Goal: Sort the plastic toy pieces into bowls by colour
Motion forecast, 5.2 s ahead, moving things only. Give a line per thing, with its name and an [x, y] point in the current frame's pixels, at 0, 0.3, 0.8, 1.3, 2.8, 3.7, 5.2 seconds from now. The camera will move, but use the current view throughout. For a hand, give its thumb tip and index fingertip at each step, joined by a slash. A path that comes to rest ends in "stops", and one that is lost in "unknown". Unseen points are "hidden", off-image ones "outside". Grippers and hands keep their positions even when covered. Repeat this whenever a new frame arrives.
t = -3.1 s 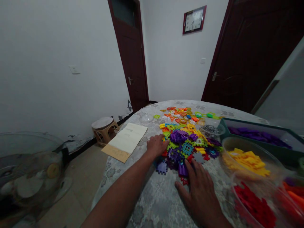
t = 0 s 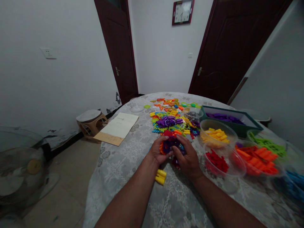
handful of mixed toy pieces: [169, 145] [168, 143] [163, 141] [161, 140] [166, 145] stops
red gear piece: [170, 135] [169, 132] [166, 130] [164, 126] [179, 128] hidden hidden
purple gear piece: [166, 147] [165, 146] [161, 143] [159, 141] [165, 145] stops
left hand: [168, 138]/[171, 137] [167, 137]/[170, 137] [163, 135]/[166, 135] [161, 133]/[163, 131] [167, 137]/[170, 134] [168, 136]/[170, 133] [168, 133]/[171, 134]
right hand: [175, 147]/[176, 136] [180, 143]/[181, 136] [182, 143]/[181, 139] [182, 150]/[176, 143] [182, 130]/[185, 134] [226, 151]/[216, 147] [193, 144]/[190, 143]

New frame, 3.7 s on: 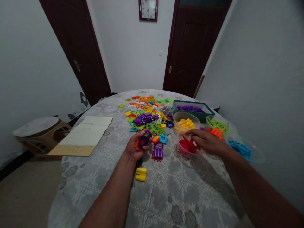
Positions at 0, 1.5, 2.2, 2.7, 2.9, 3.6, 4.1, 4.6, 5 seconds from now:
purple gear piece: [143, 141] [143, 142] [144, 142] [148, 138] [155, 138] hidden hidden hidden hidden
orange toothed piece: hidden hidden hidden [142, 144] [144, 143] [144, 142] [146, 143] [151, 140] [155, 138]
right hand: [193, 137]/[186, 135] [168, 137]/[166, 136] [152, 144]/[146, 133] [152, 136]/[150, 135] [158, 139]/[158, 140] [175, 124]/[172, 121] [150, 148]/[146, 140] [154, 144]/[154, 138] [158, 141]/[160, 135]

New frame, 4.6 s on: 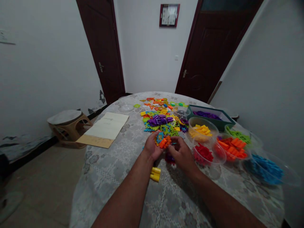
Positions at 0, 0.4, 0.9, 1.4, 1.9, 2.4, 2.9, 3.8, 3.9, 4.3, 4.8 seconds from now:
orange toothed piece: [167, 141] [171, 139] [221, 132] hidden hidden hidden hidden hidden hidden hidden hidden
orange tube piece: [162, 144] [163, 143] [164, 142] [165, 142] [166, 145] [167, 146] [224, 132] hidden hidden hidden hidden
blue square gear piece: [160, 136] [159, 137] [161, 136] [162, 136] [163, 138] [165, 138] [166, 139] [170, 141] [170, 141] [175, 142] [210, 142]
left hand: [160, 132]/[162, 133] [159, 132]/[162, 131] [161, 132]/[163, 131] [162, 132]/[163, 131] [163, 133]/[165, 134] [164, 133]/[166, 133] [166, 135]/[166, 134] [166, 135]/[170, 135] [167, 136]/[170, 136] [168, 136]/[171, 136] [167, 140]/[168, 135]
right hand: [169, 145]/[170, 140] [174, 142]/[176, 137] [222, 137]/[225, 132] [249, 149]/[249, 144] [200, 150]/[196, 142] [168, 148]/[167, 148] [227, 135]/[224, 133] [178, 142]/[174, 133] [175, 141]/[170, 134] [181, 140]/[178, 139] [219, 141]/[215, 139]

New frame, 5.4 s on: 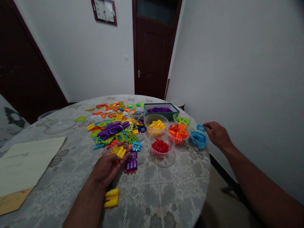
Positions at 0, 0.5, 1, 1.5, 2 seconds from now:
small yellow tube piece: [122, 153] [122, 152] [125, 154] [139, 139] hidden
yellow gear piece: [115, 151] [114, 152] [119, 161] stops
left hand: [120, 160]/[121, 143] [121, 158]/[122, 143] [123, 157]/[127, 147] [121, 150]/[127, 148] [116, 146]/[128, 148]
right hand: [205, 127]/[202, 127] [202, 126]/[198, 125] [145, 161]/[137, 151] [142, 140]/[138, 137] [128, 154]/[123, 146]

